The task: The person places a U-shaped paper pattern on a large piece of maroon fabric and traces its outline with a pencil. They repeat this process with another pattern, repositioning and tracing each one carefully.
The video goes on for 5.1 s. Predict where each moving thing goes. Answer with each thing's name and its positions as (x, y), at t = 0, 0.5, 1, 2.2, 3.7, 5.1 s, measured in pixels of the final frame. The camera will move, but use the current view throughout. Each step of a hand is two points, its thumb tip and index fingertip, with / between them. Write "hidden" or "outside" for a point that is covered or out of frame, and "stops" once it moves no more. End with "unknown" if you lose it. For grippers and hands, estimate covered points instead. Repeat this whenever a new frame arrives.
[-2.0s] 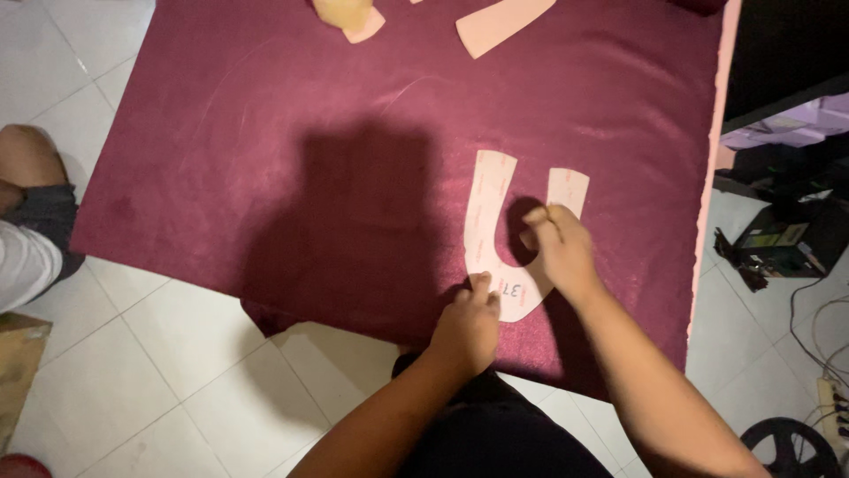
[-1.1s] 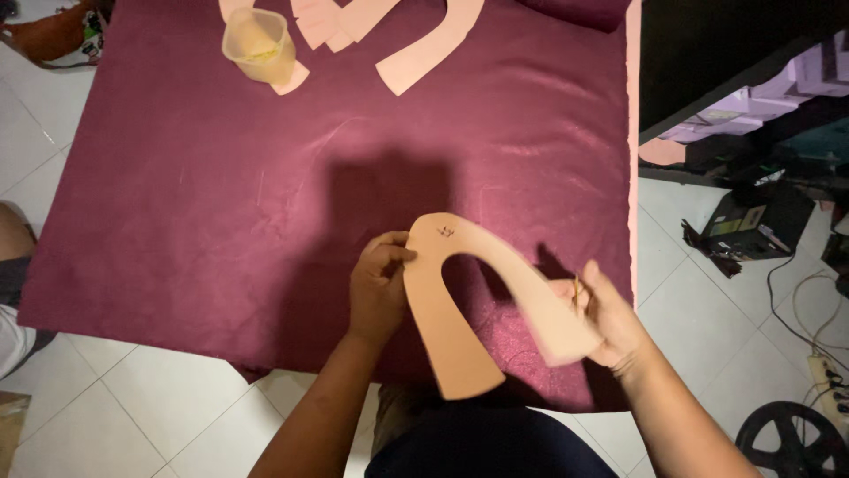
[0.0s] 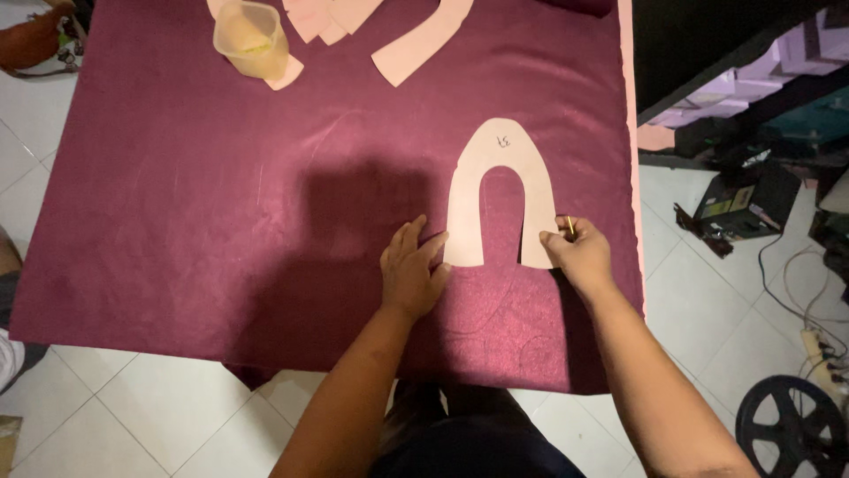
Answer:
thin yellow pencil: (569, 226) (575, 227) (574, 229) (571, 229) (570, 225) (561, 208)
left hand: (446, 267)/(444, 233) (440, 271)/(443, 236) (449, 268)/(446, 239) (446, 266)/(447, 241) (438, 265)/(444, 243) (497, 265)/(471, 234)
right hand: (538, 230)/(552, 220) (543, 232)/(552, 224) (544, 234)/(552, 223) (543, 235)/(555, 219) (546, 235)/(559, 221) (540, 224)/(547, 194)

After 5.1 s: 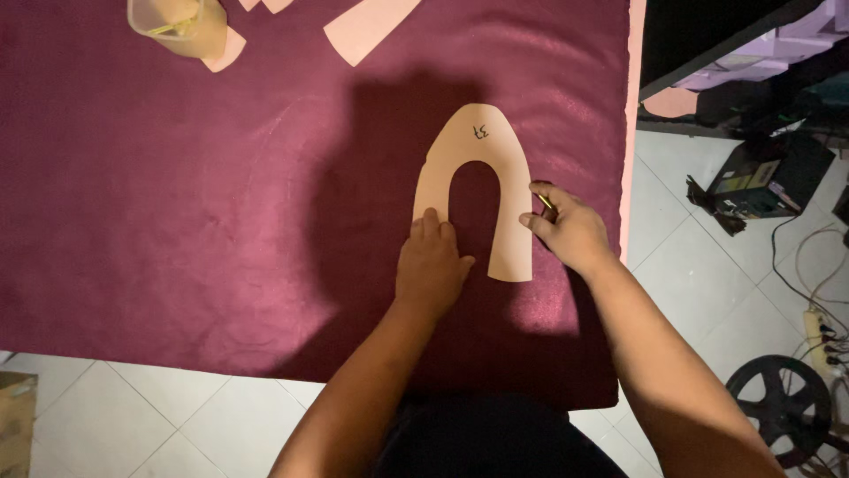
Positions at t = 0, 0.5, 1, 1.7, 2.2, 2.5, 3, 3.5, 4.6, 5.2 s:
thin yellow pencil: (545, 203) (554, 195) (535, 155) (518, 139) (415, 250) (417, 252) (417, 256) (425, 239) hidden (442, 150)
left hand: (472, 264)/(445, 229) (491, 267)/(450, 214) (493, 266)/(449, 214) (484, 251)/(450, 208) (495, 253)/(473, 225) (496, 272)/(484, 253) (503, 269)/(490, 252) (499, 257)/(474, 229) (497, 273)/(464, 215) (477, 262)/(492, 186)
right hand: (521, 220)/(532, 186) (527, 198)/(538, 182) (495, 168)/(528, 135) (497, 140)/(492, 146) (417, 242)/(414, 245) (417, 247)/(419, 248) (418, 252)/(418, 256) (431, 228)/(428, 235) (441, 185)/(436, 186) (454, 142)/(449, 144)

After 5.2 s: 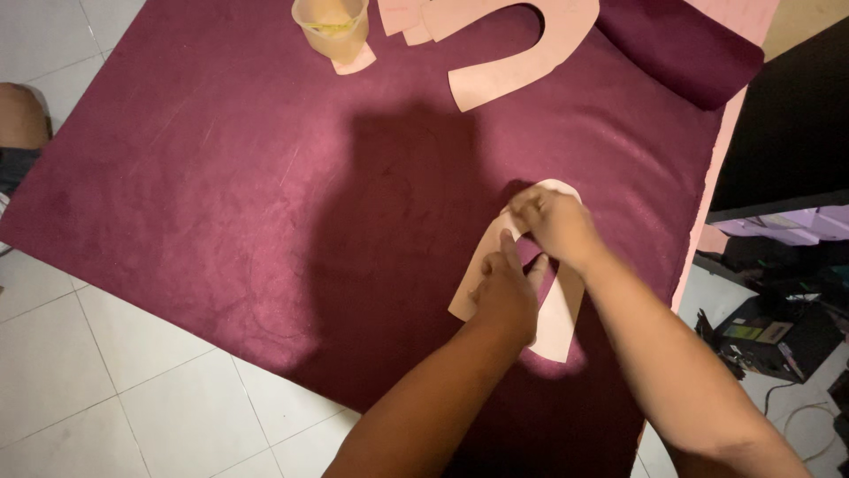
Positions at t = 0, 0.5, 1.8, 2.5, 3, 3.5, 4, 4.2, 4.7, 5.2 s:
thin yellow pencil: (508, 208) (531, 191) (567, 184) (585, 207) (585, 222) (589, 217) (580, 329) (603, 235) (583, 216) (581, 197)
left hand: (506, 324)/(542, 257) (505, 336)/(559, 264) (556, 286)/(552, 222) (555, 286)/(555, 225) (555, 285)/(550, 228) (550, 295)/(550, 226) stops
right hand: (523, 205)/(515, 205) (536, 189)/(535, 188) (573, 179)/(570, 177) (590, 207)/(587, 208) (593, 227)/(588, 229) (598, 213)/(592, 213) (586, 332)/(580, 331) (598, 237)/(595, 240) (598, 221)/(590, 214) (590, 190)/(585, 191)

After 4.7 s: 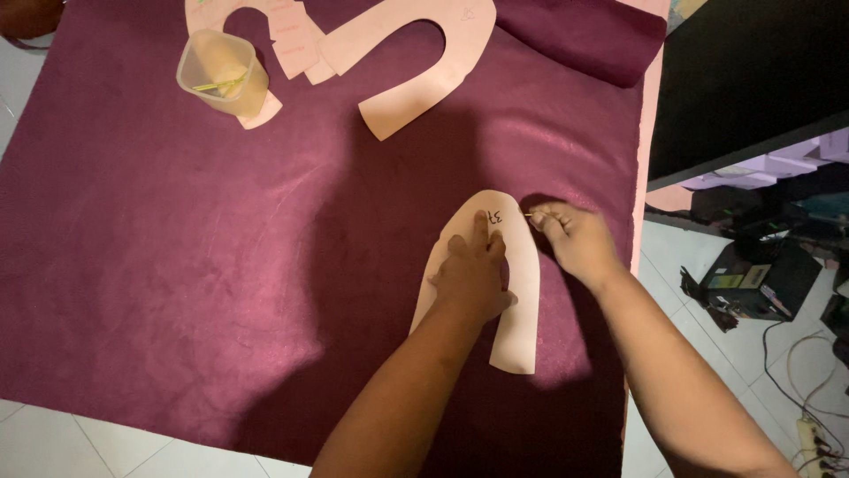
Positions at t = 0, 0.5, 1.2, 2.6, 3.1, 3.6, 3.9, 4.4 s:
thin yellow pencil: (531, 215) (524, 197) (549, 295) (546, 304) (551, 362) (524, 354) (541, 356) (508, 349)
left hand: (512, 308)/(499, 232) (513, 309)/(499, 233) (516, 307)/(504, 243) (502, 340)/(515, 270) (505, 338)/(514, 265) (504, 335)/(511, 267) (495, 338)/(512, 268) (495, 338)/(512, 267)
right hand: (544, 217)/(538, 211) (531, 188)/(528, 189) (550, 299)/(548, 296) (552, 309)/(546, 303) (548, 369)/(547, 360) (526, 362)/(520, 353) (540, 359)/(535, 354) (514, 362)/(510, 353)

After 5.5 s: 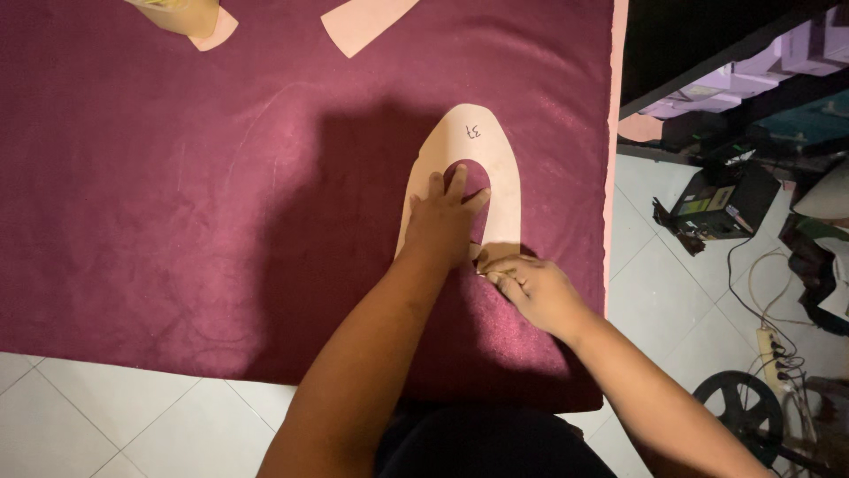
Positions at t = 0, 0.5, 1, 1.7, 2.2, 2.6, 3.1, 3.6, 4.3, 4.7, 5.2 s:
thin yellow pencil: (490, 272) (528, 275) (533, 277) (502, 275) (514, 275) (489, 271) (496, 259) (497, 237) (505, 185) (500, 167) (501, 159)
left hand: (478, 257)/(486, 194) (478, 261)/(487, 192) (479, 262)/(487, 191) (479, 259)/(483, 190) (479, 257)/(468, 179) (470, 240)/(451, 170) (465, 228)/(452, 176) (439, 210)/(440, 180) (432, 203)/(436, 186) stops
right hand: (499, 280)/(492, 272) (529, 280)/(526, 273) (538, 279)/(534, 272) (505, 281)/(504, 274) (513, 278)/(513, 272) (494, 277)/(490, 269) (496, 262)/(492, 262) (497, 237)/(510, 246) (507, 191)/(513, 189) (503, 166)/(507, 159) (501, 156)/(505, 150)

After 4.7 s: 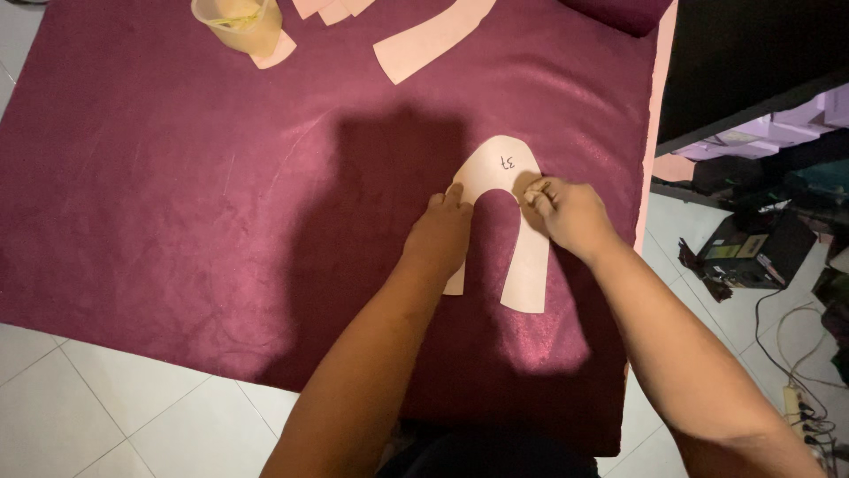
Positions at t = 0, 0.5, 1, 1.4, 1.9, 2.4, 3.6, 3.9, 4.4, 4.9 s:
thin yellow pencil: (531, 197) (532, 189) (509, 181) (500, 183) (497, 189) (487, 206) (472, 290) (478, 278) (478, 285) (479, 297)
left hand: (457, 227)/(465, 211) (458, 222)/(465, 215) (457, 226)/(464, 213) (455, 226)/(465, 213) (453, 233)/(459, 226) (441, 271)/(457, 223) stops
right hand: (533, 197)/(537, 190) (532, 186)/(537, 181) (515, 173)/(511, 172) (505, 177)/(500, 178) (494, 186)/(492, 187) (489, 201)/(485, 210) (479, 290)/(476, 289) (488, 281)/(483, 276) (485, 294)/(482, 286) (485, 300)/(484, 294)

